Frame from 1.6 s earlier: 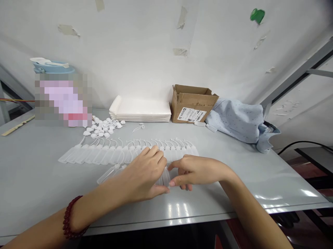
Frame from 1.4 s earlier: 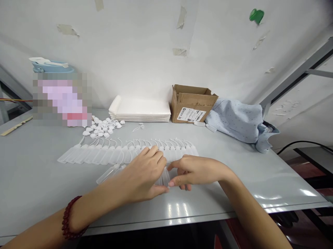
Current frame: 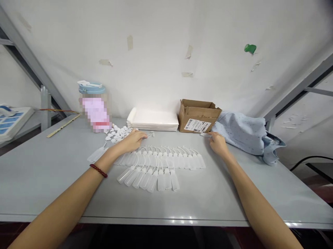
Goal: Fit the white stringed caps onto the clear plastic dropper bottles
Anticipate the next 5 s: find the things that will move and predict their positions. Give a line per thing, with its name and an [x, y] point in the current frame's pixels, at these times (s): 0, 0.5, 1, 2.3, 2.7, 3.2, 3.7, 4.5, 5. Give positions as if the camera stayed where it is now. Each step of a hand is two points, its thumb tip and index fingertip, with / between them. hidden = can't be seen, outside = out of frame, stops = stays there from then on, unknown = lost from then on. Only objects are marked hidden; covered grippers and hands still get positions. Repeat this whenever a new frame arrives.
clear plastic dropper bottle: [205, 135] [200, 135] [183, 138] [177, 143] [174, 146] [173, 148] [172, 152] [174, 151] [174, 156]
white stringed cap: hidden [148, 130] [157, 139] [159, 135] [167, 143] [169, 143] [171, 144] [172, 146] [173, 150]
left hand: [142, 139]/[148, 140] [144, 135]/[149, 132] [153, 138]/[157, 138] [160, 134]/[163, 134] [167, 143]/[167, 140] [168, 142]/[170, 142] [171, 143]/[174, 150] [174, 148]/[178, 149] [176, 150]/[177, 153]
right hand: [210, 139]/[206, 134] [204, 138]/[201, 135] [187, 142]/[184, 137] [181, 148]/[178, 143] [177, 150]/[175, 145] [176, 152]/[173, 148] [172, 159]/[173, 142] [172, 158]/[173, 145] [169, 161]/[169, 148]

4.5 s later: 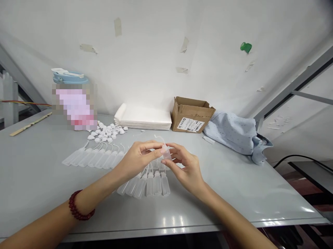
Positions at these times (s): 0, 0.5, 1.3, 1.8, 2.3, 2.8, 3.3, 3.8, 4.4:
clear plastic dropper bottle: [166, 153] [166, 158] [169, 160] [175, 179] [173, 185] [171, 182] [174, 183] stops
white stringed cap: [164, 147] [165, 151] [171, 149] [176, 169] [174, 170] [173, 172] stops
left hand: [166, 149]/[170, 150] [168, 152]/[169, 155] [171, 167]/[174, 149] [179, 189]/[175, 171] [178, 195]/[171, 178] [177, 195]/[170, 179] [140, 135]/[140, 137] [140, 134]/[140, 137] [131, 139]/[127, 146]
right hand: [164, 160]/[165, 145] [159, 163]/[161, 149] [170, 153]/[168, 150] [176, 174]/[175, 174] [175, 188]/[178, 183] [175, 186]/[178, 185] [185, 152]/[189, 160] [205, 141]/[204, 134] [203, 144]/[204, 137]

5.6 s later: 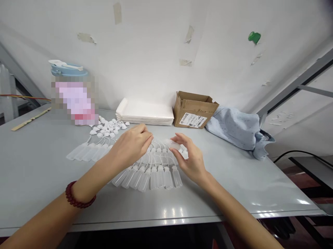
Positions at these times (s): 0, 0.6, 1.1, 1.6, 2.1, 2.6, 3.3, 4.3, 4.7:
clear plastic dropper bottle: [172, 145] [174, 146] [174, 147] [173, 146] [176, 147] [178, 152] [179, 155] [188, 175] [186, 176]
white stringed cap: [155, 140] [161, 140] [164, 143] [169, 141] [173, 140] [175, 144] [177, 146] [184, 164] [184, 166]
left hand: [151, 136]/[150, 141] [152, 135]/[152, 139] [155, 139]/[155, 143] [156, 139]/[162, 129] [162, 145]/[169, 146] [176, 159]/[177, 145] [178, 164]/[179, 150] [186, 185]/[181, 170] [185, 186]/[179, 171]
right hand: [173, 148]/[174, 133] [173, 149]/[174, 135] [173, 150]/[170, 136] [172, 149]/[168, 140] [175, 147]/[172, 140] [176, 148]/[175, 144] [180, 148]/[177, 151] [188, 159]/[192, 169] [188, 168]/[194, 175]

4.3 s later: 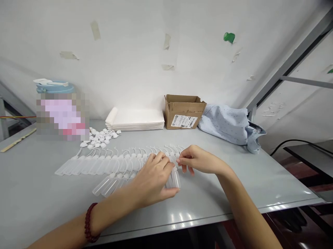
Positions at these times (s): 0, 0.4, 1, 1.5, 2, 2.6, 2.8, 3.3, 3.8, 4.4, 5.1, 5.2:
clear plastic dropper bottle: [175, 178] [174, 180] [172, 181] [171, 181] [172, 181] [175, 177] [174, 174] [164, 161] [163, 153] [165, 151] [163, 153] [161, 153]
white stringed cap: [174, 167] [175, 169] [173, 171] [172, 172] [170, 172] [171, 168] [170, 166] [162, 151] [161, 147] [163, 146] [161, 148] [160, 149]
left hand: [177, 189]/[172, 173] [176, 189]/[171, 175] [176, 189]/[169, 178] [176, 189]/[169, 176] [173, 187]/[167, 173] [174, 186]/[168, 169] [175, 189]/[169, 165] [167, 167]/[163, 155] [146, 147]/[142, 139] [110, 142]/[105, 140] [125, 138]/[120, 138] [144, 152]/[141, 152]
right hand: [177, 162]/[182, 172] [178, 171]/[184, 178] [179, 177]/[183, 182] [178, 176]/[184, 182] [172, 179]/[185, 185] [175, 174]/[183, 180] [173, 169]/[180, 176] [162, 158]/[165, 159] [161, 154]/[164, 144] [163, 153]/[163, 146] [161, 155]/[161, 149] [159, 157]/[160, 150]

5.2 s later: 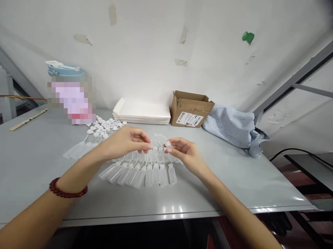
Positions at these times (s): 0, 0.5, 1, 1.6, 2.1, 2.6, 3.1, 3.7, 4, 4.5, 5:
clear plastic dropper bottle: [169, 147] [166, 153] [166, 152] [170, 156] [167, 155] [172, 157] [172, 157] [170, 147] [174, 145] [169, 147] [172, 144]
white stringed cap: [168, 143] [163, 149] [162, 149] [162, 149] [162, 149] [160, 151] [159, 152] [160, 143] [159, 143] [156, 143] [153, 143]
small white cap: [151, 147] [161, 151] [162, 151] [162, 152] [162, 152] [163, 153] [163, 154] [164, 147] stops
left hand: [153, 144]/[149, 144] [165, 149]/[162, 148] [165, 152]/[164, 150] [165, 151]/[164, 153] [164, 157]/[163, 147] [166, 155]/[163, 160] [164, 155]/[162, 160] [166, 149]/[163, 150] [165, 146]/[161, 155] [163, 152]/[163, 155] [161, 142]/[161, 149]
right hand: [168, 151]/[167, 144] [164, 155]/[164, 148] [166, 151]/[164, 148] [163, 158]/[161, 152] [164, 155]/[164, 149] [165, 158]/[164, 151] [163, 159]/[164, 151] [172, 144]/[169, 150] [172, 148]/[169, 144] [174, 143]/[170, 148] [173, 147]/[170, 143]

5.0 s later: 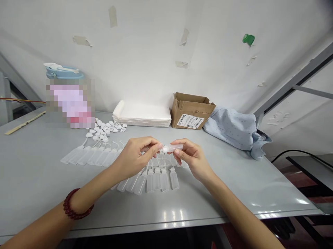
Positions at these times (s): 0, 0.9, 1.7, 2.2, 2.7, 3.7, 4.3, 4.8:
clear plastic dropper bottle: [174, 147] [188, 134] [188, 137] stops
clear dropper bottle with stringed cap: hidden [195, 158] [195, 158] [195, 159] [195, 157] [167, 157] [167, 153] [169, 157]
small white cap: [165, 149] [183, 132] [184, 135] stops
small white cap: hidden hidden hidden hidden [120, 127] [163, 145] [165, 151] [163, 154]
left hand: [163, 146]/[163, 153] [143, 137]/[144, 135] unknown
right hand: [175, 150]/[172, 146] [190, 132]/[187, 138] [193, 139]/[195, 145] [192, 155]/[201, 163] [193, 155]/[198, 161] [170, 160]/[170, 158] [169, 158]/[166, 156] [173, 154]/[167, 149]

